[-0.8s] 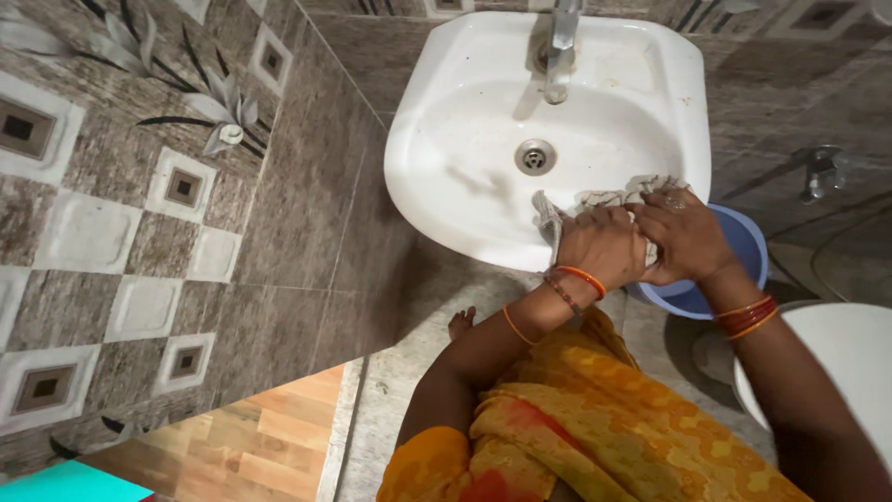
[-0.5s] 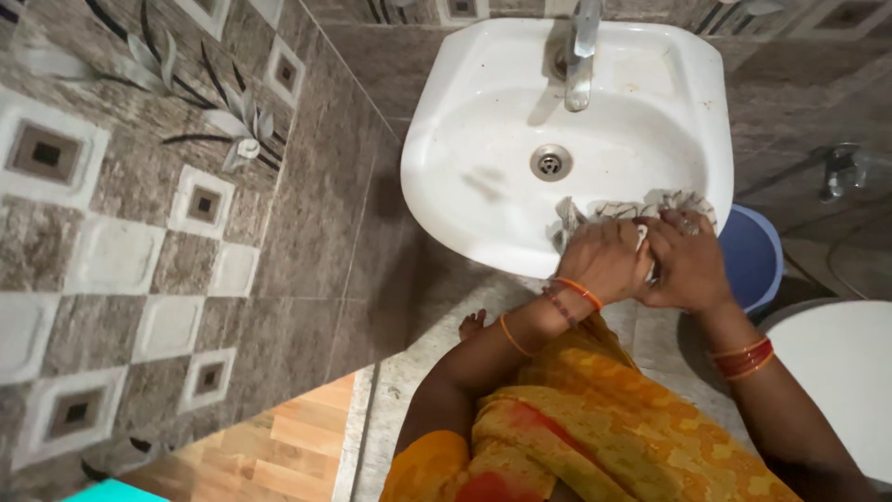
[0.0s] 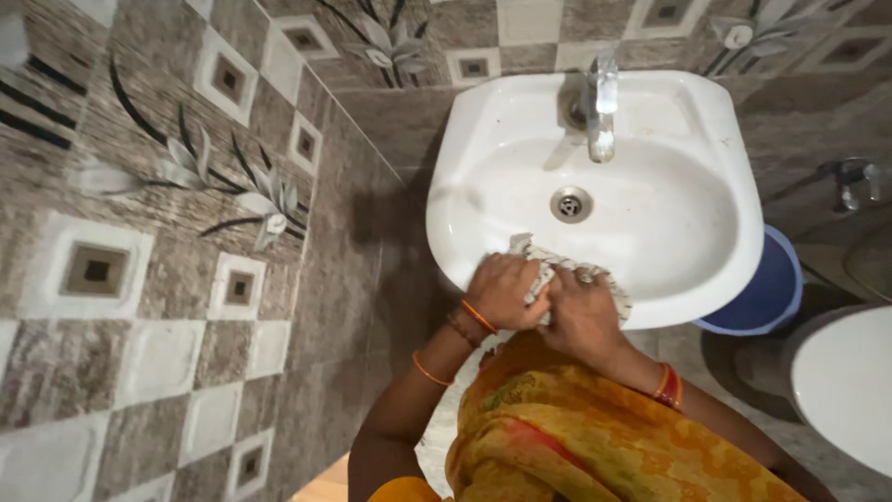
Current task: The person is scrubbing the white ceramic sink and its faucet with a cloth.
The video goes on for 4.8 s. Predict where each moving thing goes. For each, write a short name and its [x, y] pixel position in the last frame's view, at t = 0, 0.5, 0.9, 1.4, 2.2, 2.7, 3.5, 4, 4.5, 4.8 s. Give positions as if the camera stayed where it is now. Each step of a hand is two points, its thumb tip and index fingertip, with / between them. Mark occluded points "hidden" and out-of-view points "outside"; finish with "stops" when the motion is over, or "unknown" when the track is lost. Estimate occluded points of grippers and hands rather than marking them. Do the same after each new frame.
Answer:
grey-white patterned cloth: [557, 272] [509, 249] [541, 262] [665, 266] [636, 272] [525, 258] [595, 281] [694, 265] [632, 277] [546, 267]
left hand: [544, 290]/[532, 274] [498, 256]/[494, 243] [542, 274]/[525, 266] [684, 278]/[656, 278] [639, 296]/[617, 287] [511, 268]/[499, 257] [588, 281]/[569, 284] [708, 276]/[680, 279] [630, 297]/[608, 289] [527, 279]/[513, 266]
right hand: [544, 324]/[552, 288] [483, 306]/[504, 253] [538, 316]/[544, 267] [686, 317]/[681, 278] [631, 327]/[641, 282] [493, 323]/[513, 266] [594, 331]/[594, 284] [696, 315]/[698, 272] [618, 330]/[631, 280] [519, 317]/[533, 274]

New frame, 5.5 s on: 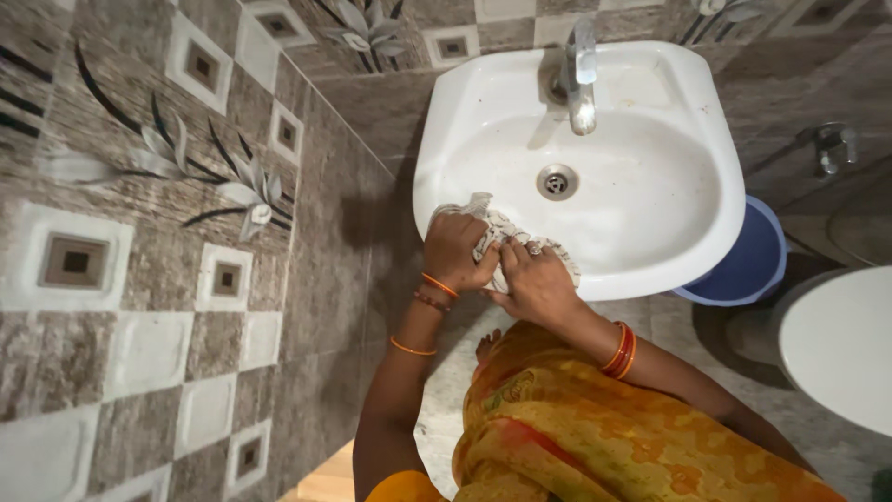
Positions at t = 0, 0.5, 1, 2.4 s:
grey-white patterned cloth: [502, 234] [614, 256] [680, 227] [511, 240]
left hand: [496, 245]/[486, 234] [624, 268]/[598, 267] [701, 251]/[671, 249] [502, 255]/[493, 239]
right hand: [491, 297]/[507, 245] [627, 307]/[625, 265] [682, 279]/[687, 233] [498, 302]/[511, 255]

